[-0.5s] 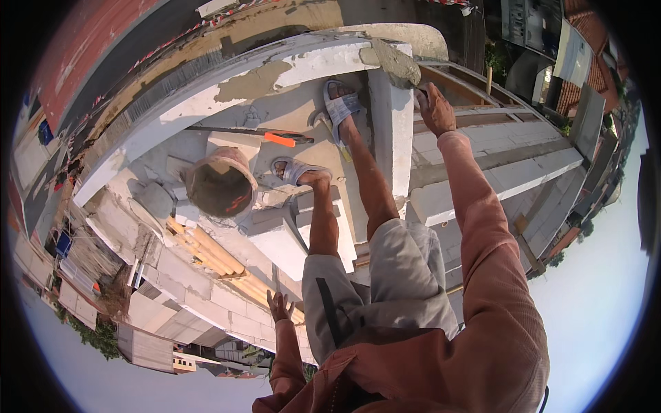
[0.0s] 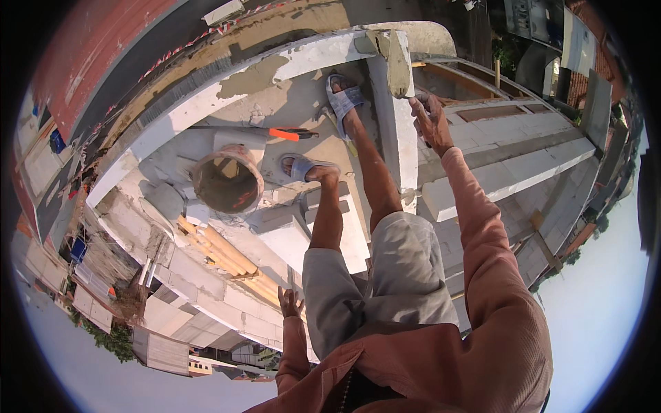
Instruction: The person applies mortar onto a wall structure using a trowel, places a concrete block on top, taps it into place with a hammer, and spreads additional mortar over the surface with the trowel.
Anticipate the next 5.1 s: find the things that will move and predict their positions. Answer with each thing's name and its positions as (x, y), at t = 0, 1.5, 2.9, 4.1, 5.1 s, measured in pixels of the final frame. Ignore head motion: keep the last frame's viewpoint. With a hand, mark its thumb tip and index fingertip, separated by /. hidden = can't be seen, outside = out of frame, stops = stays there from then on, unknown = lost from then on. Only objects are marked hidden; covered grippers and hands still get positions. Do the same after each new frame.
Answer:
steel trowel with orange handle: (401, 76) (395, 67) (433, 45) (407, 77) (382, 64)
right hand: (414, 100)/(415, 105) (410, 89)/(406, 95) (426, 70)/(433, 66) (392, 105)/(401, 102) (383, 79)/(370, 89)

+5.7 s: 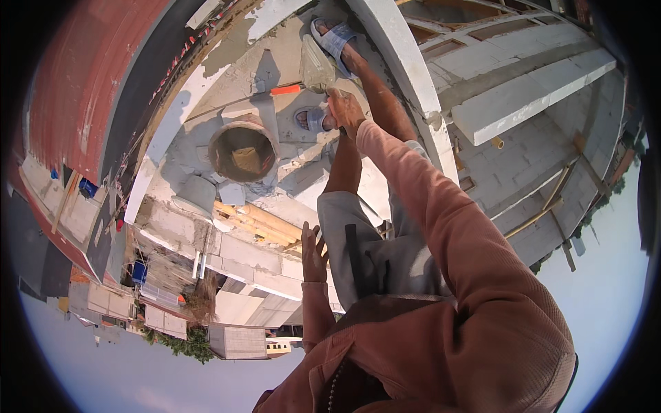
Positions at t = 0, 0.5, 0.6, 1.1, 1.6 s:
steel trowel with orange handle: (320, 74) (334, 30) (323, 32) (325, 29) (317, 42)
left hand: (310, 233)/(305, 222) (348, 211)/(320, 198) (341, 212)/(314, 200) (341, 207)/(312, 195) (341, 206)/(312, 193)
right hand: (324, 93)/(325, 102) (343, 27)/(327, 31) (335, 26)/(321, 28) (334, 28)/(317, 35) (329, 46)/(311, 55)

